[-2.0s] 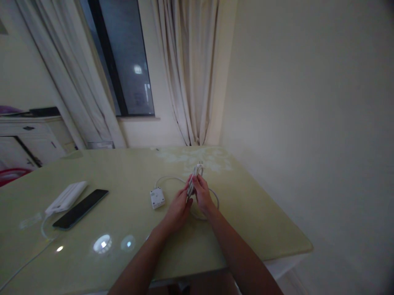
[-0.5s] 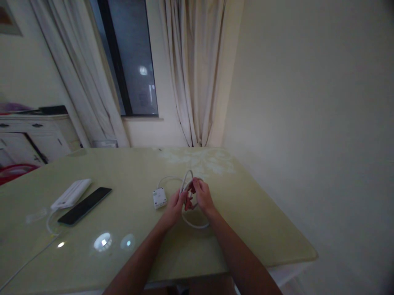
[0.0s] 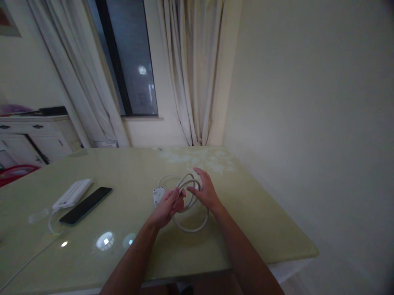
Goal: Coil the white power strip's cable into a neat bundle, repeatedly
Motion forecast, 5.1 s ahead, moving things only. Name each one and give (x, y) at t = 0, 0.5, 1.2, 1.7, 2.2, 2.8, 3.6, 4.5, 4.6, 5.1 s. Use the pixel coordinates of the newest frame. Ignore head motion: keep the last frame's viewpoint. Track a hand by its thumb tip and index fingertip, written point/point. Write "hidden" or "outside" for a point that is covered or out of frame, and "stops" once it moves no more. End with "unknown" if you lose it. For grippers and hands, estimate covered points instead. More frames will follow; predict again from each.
white power strip with cable: (159, 196) (159, 198) (159, 196) (161, 189) (162, 182) stops
left hand: (179, 189)/(185, 197) (194, 213)/(199, 192) (187, 194)/(188, 192) (187, 194)/(187, 191) (170, 190)/(190, 187) (185, 193)/(194, 193) (198, 209)/(197, 201) (186, 191)/(189, 196) (185, 190)/(188, 197) (184, 191)/(188, 186)
right hand: (189, 187)/(193, 172) (211, 173)/(212, 179) (200, 176)/(205, 183) unknown

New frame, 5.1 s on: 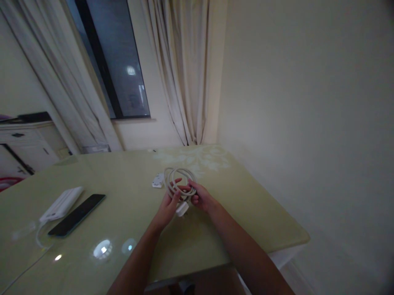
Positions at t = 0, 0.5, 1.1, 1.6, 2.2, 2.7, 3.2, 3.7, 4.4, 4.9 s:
white power strip with cable: (158, 181) (158, 180) (158, 180) (156, 179) (157, 180) (156, 180) (158, 178) (157, 179) (159, 175) (161, 169)
left hand: (179, 190)/(184, 185) (184, 193)/(182, 181) (188, 195)/(190, 190) (154, 179)/(161, 186) (174, 186)/(178, 188) (186, 198)/(184, 183) (188, 198)/(187, 182) (185, 200)/(184, 182) (173, 187)/(169, 183) (175, 186)/(176, 189)
right hand: (188, 180)/(189, 189) (194, 173)/(196, 184) (185, 181)/(184, 193) (171, 195)/(177, 195) (166, 210)/(166, 206) (184, 183)/(182, 189) (187, 182)/(188, 187) (181, 185)/(179, 190) (211, 166)/(207, 178) (218, 166)/(212, 176)

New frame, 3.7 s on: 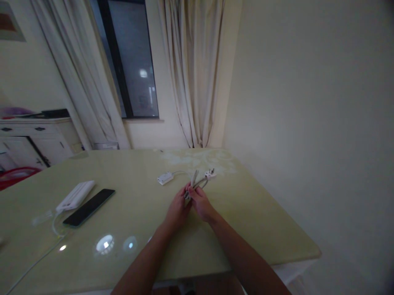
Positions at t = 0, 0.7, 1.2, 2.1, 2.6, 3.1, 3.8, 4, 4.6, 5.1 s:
white power strip with cable: (165, 179) (167, 175) (169, 169) (165, 171) (189, 179) (192, 182) (190, 183) (191, 184) (199, 179) (207, 181)
left hand: (191, 201)/(191, 184) (180, 188)/(176, 183) (182, 187)/(182, 190) (158, 183)/(157, 180) (176, 186)/(177, 177) (182, 191)/(179, 183) (180, 189)/(178, 181) (177, 185)/(175, 177) (173, 196)/(176, 188) (177, 199)/(172, 197)
right hand: (189, 187)/(186, 192) (219, 170)/(215, 181) (226, 170)/(219, 179) (204, 175)/(199, 188) (196, 180)/(193, 194) (187, 193)/(188, 204) (189, 190)/(187, 189) (191, 186)/(190, 186) (186, 197)/(180, 193) (188, 189)/(188, 181)

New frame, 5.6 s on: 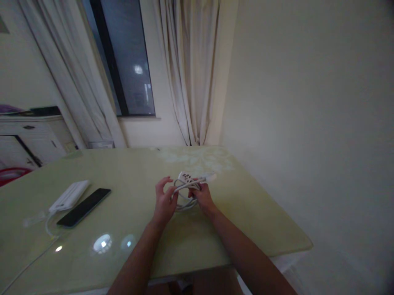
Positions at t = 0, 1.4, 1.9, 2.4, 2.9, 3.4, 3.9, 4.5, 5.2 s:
white power strip with cable: (207, 178) (185, 189) (194, 202) (213, 185) (226, 174) stops
left hand: (177, 191)/(178, 191) (157, 186)/(159, 179) (175, 187)/(173, 177) (185, 191)/(183, 179) (184, 195)/(188, 190) (177, 199)/(181, 201) (178, 194)/(177, 198) (184, 197)/(186, 203) (186, 196)/(187, 203)
right hand: (187, 188)/(187, 186) (204, 173)/(207, 166) (189, 181)/(191, 182) unknown

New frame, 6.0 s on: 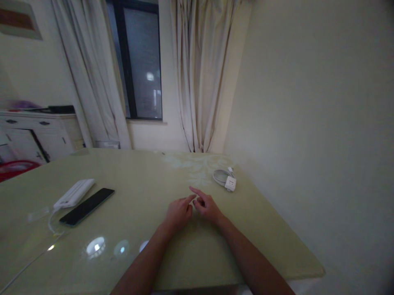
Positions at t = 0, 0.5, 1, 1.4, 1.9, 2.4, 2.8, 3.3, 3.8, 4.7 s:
white power strip with cable: (230, 184) (231, 182) (186, 201) (197, 206) (198, 209) (200, 211) (186, 179) (150, 179) (96, 181) (108, 198)
left hand: (189, 204)/(193, 199) (188, 198)/(191, 202) (172, 196)/(170, 187) (172, 195)/(178, 186) (177, 191)/(179, 186) (180, 190)/(184, 184) (166, 181)/(168, 184) (150, 179)/(150, 180) (148, 179)/(145, 178) (145, 179)/(145, 178)
right hand: (195, 201)/(191, 187) (212, 184)/(214, 182) (175, 210)/(178, 207) (198, 190)/(200, 201) (196, 190)/(197, 201) (193, 190)/(193, 196) (215, 178)/(216, 186) (231, 174)/(230, 183) (233, 174)/(235, 185) (227, 175)/(228, 184)

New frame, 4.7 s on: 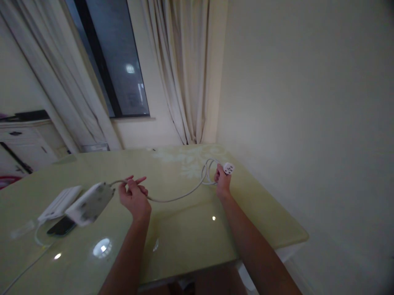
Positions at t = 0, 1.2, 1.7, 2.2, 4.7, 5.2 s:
white power strip with cable: (91, 204) (83, 159) (151, 143) (187, 173) (132, 164) (19, 69)
left hand: (132, 179)/(133, 178) (91, 153)/(95, 154) (148, 153)/(154, 153) (194, 168)/(192, 175) (83, 147)/(95, 143) (59, 121)/(60, 117)
right hand: (217, 164)/(220, 172) (233, 161)/(228, 168) (207, 166)/(203, 171) (194, 174)/(197, 183) (243, 91)/(252, 97) (210, 112)/(210, 111)

